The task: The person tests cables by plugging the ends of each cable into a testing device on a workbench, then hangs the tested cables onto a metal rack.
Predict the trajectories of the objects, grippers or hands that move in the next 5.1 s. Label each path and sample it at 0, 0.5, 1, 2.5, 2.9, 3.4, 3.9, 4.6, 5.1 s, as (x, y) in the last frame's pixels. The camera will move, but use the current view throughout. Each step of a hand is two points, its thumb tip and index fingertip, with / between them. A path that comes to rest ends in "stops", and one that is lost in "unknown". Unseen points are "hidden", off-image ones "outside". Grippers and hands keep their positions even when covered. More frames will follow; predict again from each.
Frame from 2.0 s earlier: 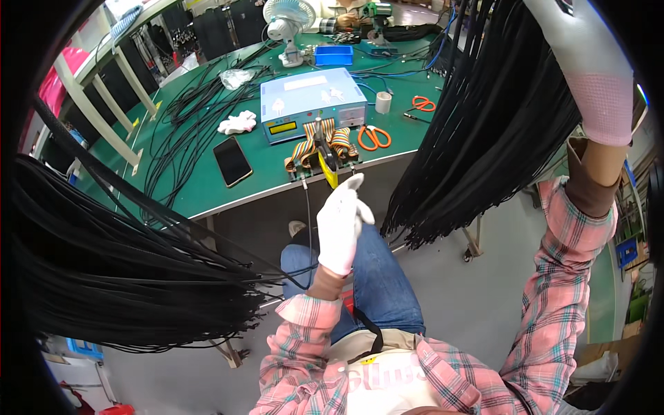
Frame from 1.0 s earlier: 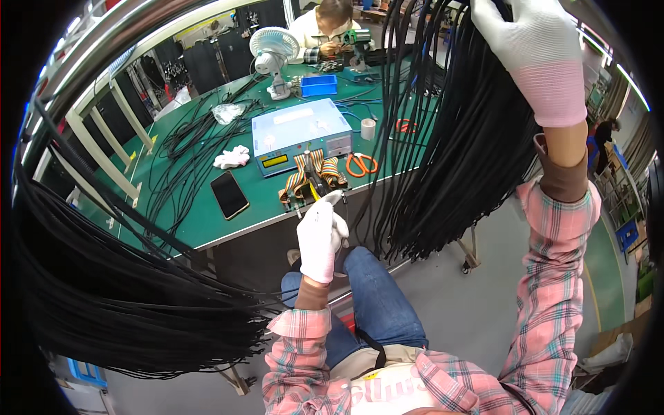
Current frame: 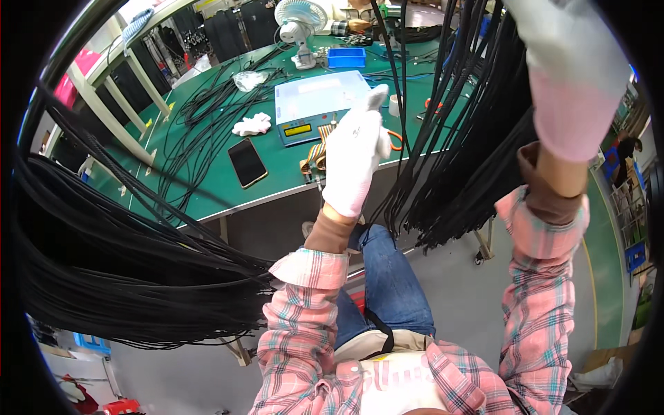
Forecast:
black braided cable: (156, 171) (156, 171) (156, 171) (333, 231) (193, 236) hidden hidden hidden hidden
black braided cable: (399, 93) (434, 170) (479, 140) (418, 137) (441, 187) (462, 253) (464, 283) (451, 235) (455, 256)
left hand: (377, 120)/(374, 96) (318, 198)/(319, 189) (325, 170)/(331, 155) (314, 185)/(325, 187) (364, 243)/(377, 245) (357, 250)/(362, 242) (336, 227)/(338, 218) (326, 214)/(324, 210) (322, 189)/(319, 189)
right hand: (513, 14)/outside (401, 177)/(396, 152) (442, 157)/(448, 111) (367, 174)/(358, 185) (358, 212)/(347, 220) (373, 255)/(367, 236) (375, 197)/(366, 194) (378, 200)/(372, 193) (375, 186)/(368, 179)

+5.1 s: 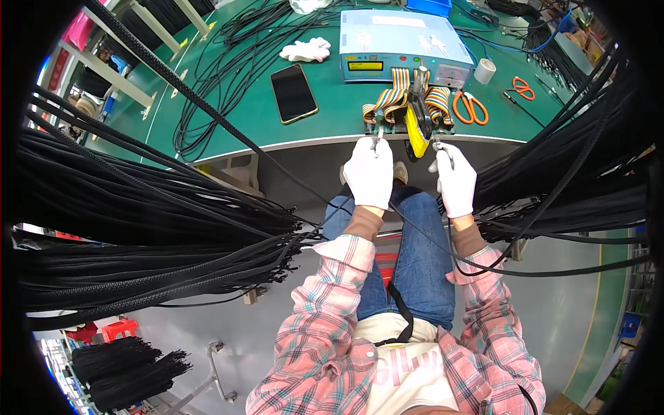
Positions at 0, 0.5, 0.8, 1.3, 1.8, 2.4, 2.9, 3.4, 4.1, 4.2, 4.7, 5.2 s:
black braided cable: (508, 273) (508, 277) (510, 276) (505, 302) (508, 309) (217, 137) (217, 137) (394, 200) (253, 182) (253, 182) hidden hidden
black braided cable: hidden hidden hidden hidden hidden hidden (544, 99) (510, 116) (500, 146) (505, 178) (489, 173) (510, 283)
left hand: (382, 143)/(378, 142) (384, 143)/(379, 146) (383, 138)/(379, 143) (379, 157)/(380, 155) (455, 289)/(456, 287) (375, 163)/(382, 137) (442, 162)/(448, 145) (376, 137)/(384, 138) (392, 198)/(404, 210) (412, 212)/(422, 226) (417, 206)/(427, 211) (411, 204)/(419, 200)
right hand: (443, 156)/(437, 146) (440, 156)/(435, 150) (437, 153)/(433, 149) (442, 147)/(435, 146) (439, 140)/(446, 144) unknown

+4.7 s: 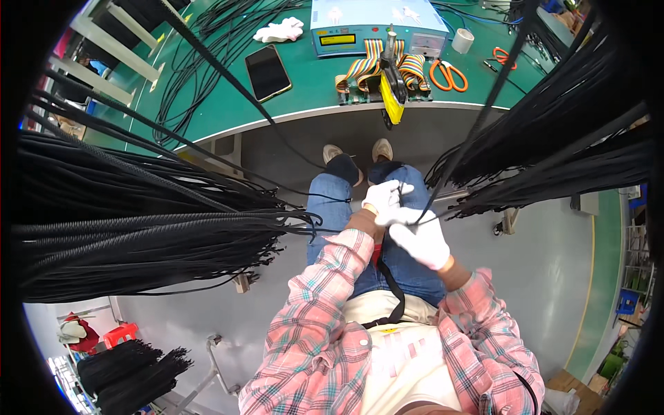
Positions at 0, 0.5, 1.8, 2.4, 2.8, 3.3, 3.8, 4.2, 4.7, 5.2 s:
black braided cable: (472, 140) (502, 253) (488, 220) (466, 212) (458, 219) (174, 141) (174, 141) (174, 141) (375, 160) (232, 165)
black braided cable: hidden hidden hidden hidden hidden hidden (514, 53) (521, 82) (483, 80) (483, 138)
left hand: (401, 178)/(411, 184) (393, 175)/(402, 172) (359, 110)/(360, 116) (373, 156)/(383, 163) (435, 213)/(437, 211) (257, 142)/(268, 123) (403, 141)/(413, 110) (355, 121)/(365, 105) (355, 105)/(370, 112) (398, 187)/(404, 196)
right hand: (395, 232)/(381, 222) (426, 179)/(423, 162) (421, 121)/(415, 121) (422, 112)/(426, 118) (416, 107)/(420, 114) unknown

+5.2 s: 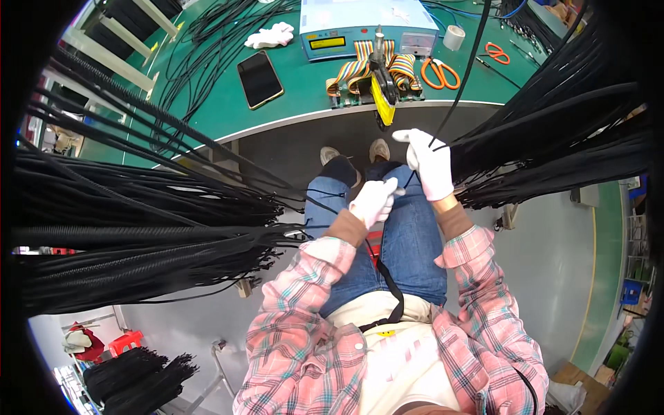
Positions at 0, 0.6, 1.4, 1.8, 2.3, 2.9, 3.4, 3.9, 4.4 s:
black braided cable: (477, 135) (434, 128) (501, 255) (493, 246) (490, 222) (492, 237) (497, 236) (489, 242) (367, 165)
left hand: (394, 187)/(400, 196) (391, 195)/(396, 183) (390, 166)/(391, 145) (368, 146)/(370, 127) (353, 121)/(360, 116) (355, 116)/(353, 116) (310, 149)/(315, 148) (419, 243)/(422, 237) (225, 154)/(232, 126)
right hand: (413, 138)/(398, 137) (365, 222)/(353, 216) (412, 169)/(407, 158) (429, 127)/(413, 120) (421, 125)/(407, 120) (413, 120)/(404, 123) (412, 114)/(404, 121) (411, 107)/(417, 110) (613, 82)/(618, 74)

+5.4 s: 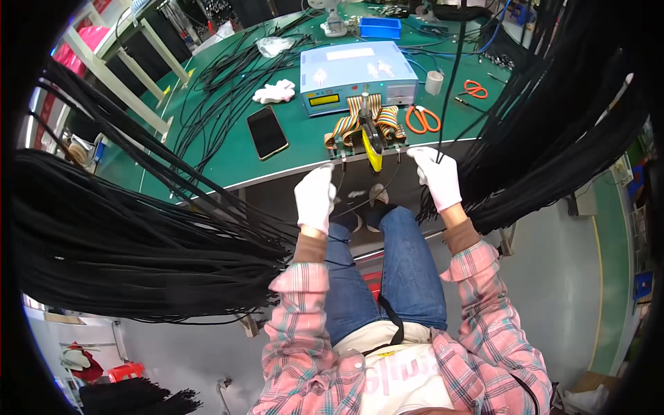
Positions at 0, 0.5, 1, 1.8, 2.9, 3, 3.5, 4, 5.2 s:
black braided cable: (358, 204) (367, 199) (252, 188) hidden hidden hidden hidden hidden hidden
black braided cable: (448, 99) (442, 156) (415, 163) (491, 302) (480, 277) (480, 277) (481, 284) (483, 284) (242, 194)
left hand: (326, 175)/(329, 166) (343, 184)/(351, 185) (396, 219)/(405, 220) (392, 220)/(395, 205) (351, 169)/(355, 165) (350, 166)/(355, 164) (298, 185)/(306, 181) (350, 248)/(352, 251) (410, 191)/(418, 167)
right hand: (409, 160)/(401, 156) (400, 168)/(390, 169) (386, 226)/(373, 219) (401, 205)/(396, 197) (404, 169)/(400, 167) (403, 166)/(400, 162) (400, 161)/(402, 158) (400, 158)/(396, 158) (592, 53)/(572, 6)

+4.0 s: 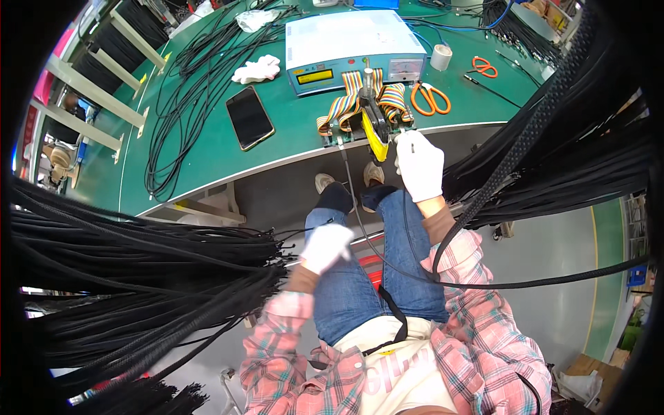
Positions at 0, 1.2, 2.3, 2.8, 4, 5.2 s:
black braided cable: (493, 286) (222, 201) (222, 201) hidden hidden hidden
black braided cable: hidden (474, 89) (480, 164) (501, 255) (485, 247) (492, 255)
left hand: (348, 241)/(351, 243) (420, 186)/(429, 158) (389, 212)/(394, 221) (399, 200)/(406, 202) (347, 158)/(353, 149) (422, 251)/(429, 249)

